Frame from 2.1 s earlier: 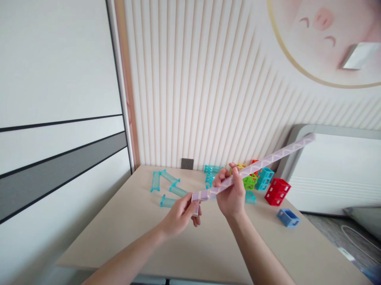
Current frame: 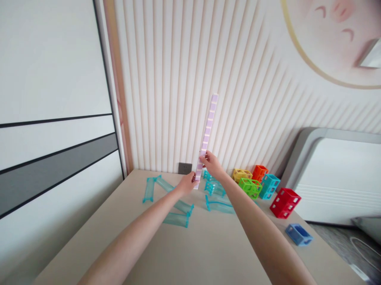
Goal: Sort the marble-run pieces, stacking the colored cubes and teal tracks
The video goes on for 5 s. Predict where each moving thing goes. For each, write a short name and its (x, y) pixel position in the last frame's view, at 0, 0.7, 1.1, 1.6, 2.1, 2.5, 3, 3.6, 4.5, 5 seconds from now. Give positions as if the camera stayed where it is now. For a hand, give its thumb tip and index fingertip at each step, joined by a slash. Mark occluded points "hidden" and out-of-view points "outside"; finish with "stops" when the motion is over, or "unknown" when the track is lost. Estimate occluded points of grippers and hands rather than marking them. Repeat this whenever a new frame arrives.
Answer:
purple and white snake puzzle: (206, 142) (203, 147) (203, 148) (203, 151) (203, 153) (203, 152) (204, 197) (198, 232) (196, 228) (189, 228)
straight teal track: (182, 207) (182, 207) (182, 207) (182, 207) (182, 207) (182, 207) (182, 207) (182, 207) (180, 207) (167, 202)
straight teal track: (174, 219) (174, 219) (174, 219) (174, 219) (174, 219) (174, 219) (174, 219) (174, 219) (173, 217) (166, 211)
left hand: (198, 182)/(198, 180) (200, 187)/(198, 182) (201, 190)/(198, 184) (202, 193)/(198, 185) (203, 197)/(199, 188) (203, 196)/(199, 190) (211, 266)/(203, 242) outside/(201, 276) (184, 222)/(186, 204) (172, 215)/(177, 201)
right hand: (199, 157)/(200, 155) (198, 160)/(200, 154) (199, 160)/(202, 153) (198, 161)/(201, 155) (199, 160)/(201, 155) (200, 159)/(201, 155) (200, 190)/(199, 183) (194, 228)/(193, 214) (195, 223)/(197, 217) (189, 225)/(191, 212)

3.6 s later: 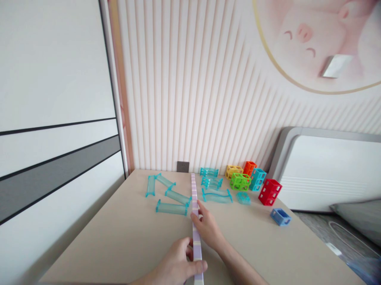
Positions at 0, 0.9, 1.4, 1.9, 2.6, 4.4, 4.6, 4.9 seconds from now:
purple and white snake puzzle: (195, 215) (194, 215) (188, 215) (192, 215) (194, 214) (192, 218) stops
straight teal track: (178, 197) (179, 198) (167, 195) (168, 196) (169, 196) (169, 200) (172, 196) (172, 199)
straight teal track: (172, 208) (174, 206) (167, 202) (168, 203) (169, 204) (163, 210) (171, 202) (171, 204)
left hand: (207, 265)/(198, 251) (184, 211)/(185, 196) (172, 206)/(176, 194) (173, 207)/(177, 194) (174, 207)/(177, 195) (162, 201)/(165, 194) unknown
right hand: (192, 214)/(191, 203) (192, 212)/(195, 207) (187, 213)/(189, 203) (192, 214)/(193, 205) (192, 212)/(194, 201) (179, 211)/(171, 205) (185, 202)/(179, 195) (186, 201)/(181, 195)

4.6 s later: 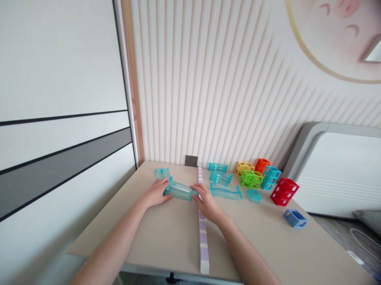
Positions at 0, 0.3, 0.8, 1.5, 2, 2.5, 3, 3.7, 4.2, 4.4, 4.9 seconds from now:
straight teal track: (159, 175) (159, 175) (159, 175) (159, 175) (159, 175) (159, 175) (159, 175) (159, 175) (153, 178) stops
straight teal track: (166, 174) (166, 174) (166, 174) (166, 174) (166, 174) (166, 174) (166, 174) (166, 174) (161, 178) (159, 179) (165, 181)
straight teal track: (181, 188) (181, 192) (180, 192) (180, 195) stops
right hand: (193, 195)/(188, 188) (195, 195)/(190, 188) (192, 196)/(187, 190) (193, 204)/(189, 191) (194, 204)/(191, 188) (193, 204)/(191, 187) (193, 204)/(191, 187) (194, 196)/(191, 185) stops

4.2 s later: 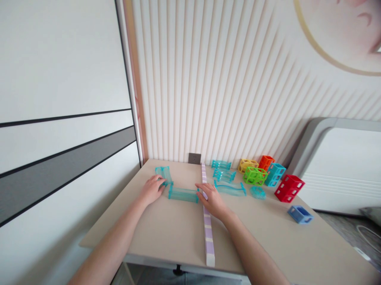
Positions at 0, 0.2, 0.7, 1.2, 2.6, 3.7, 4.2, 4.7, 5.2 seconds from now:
left hand: (163, 186)/(167, 182) (162, 185)/(164, 185) (163, 187)/(160, 188) (153, 182)/(157, 178) (158, 180)/(161, 176) (171, 196)/(174, 185) (171, 197)/(175, 185) (173, 198)/(172, 191) (174, 195)/(171, 186)
right hand: (198, 193)/(194, 185) (198, 193)/(194, 186) (198, 193)/(194, 188) (198, 193)/(194, 189) (194, 204)/(192, 187) (196, 203)/(194, 186) (197, 204)/(195, 189) (197, 201)/(195, 185) (198, 199)/(197, 181)

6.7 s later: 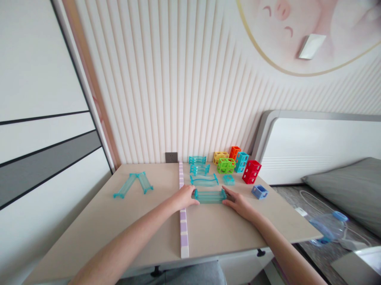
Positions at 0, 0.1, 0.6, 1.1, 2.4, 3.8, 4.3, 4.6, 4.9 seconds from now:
purple and white snake puzzle: (183, 211) (183, 211) (183, 211) (183, 211) (186, 200) (220, 191) (234, 195) (231, 195) (232, 193)
left hand: (199, 205)/(195, 196) (198, 204)/(195, 196) (197, 203)/(195, 190) (139, 186)/(141, 179) (142, 193)/(143, 183) (214, 179)/(217, 179) (228, 186)/(230, 188) (227, 185)/(228, 187) (226, 182)/(226, 186)
right hand: (223, 201)/(221, 186) (223, 200)/(220, 185) (222, 201)/(220, 185) (222, 200)/(221, 184) (185, 246)/(178, 227) unknown

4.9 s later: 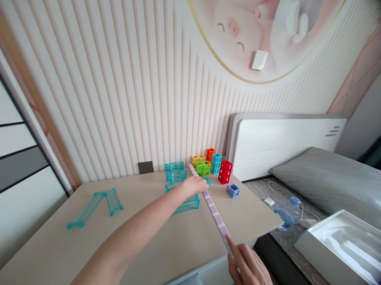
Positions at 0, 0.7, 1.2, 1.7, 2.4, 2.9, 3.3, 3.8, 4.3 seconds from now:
straight teal track: (88, 211) (88, 211) (88, 211) (88, 211) (88, 211) (102, 202) (115, 207) (112, 217) (112, 218)
straight teal track: (113, 201) (113, 201) (113, 201) (114, 200) (126, 211) (126, 210) (128, 197) (117, 211) (119, 212)
left hand: (201, 187)/(201, 190) (201, 180)/(201, 181) (150, 181)/(158, 183) (120, 199)/(125, 196) (118, 210)/(131, 200) (109, 205)/(114, 197) (110, 211)/(119, 204) (105, 212)/(108, 199) (105, 212)/(110, 208)
right hand: (231, 258)/(226, 234) (221, 243)/(218, 226) (222, 241)/(219, 225) (173, 230)/(170, 222) (122, 224)/(120, 207) (133, 218)/(126, 212) (135, 208)/(127, 200) (126, 218)/(116, 208) (128, 220)/(124, 208)

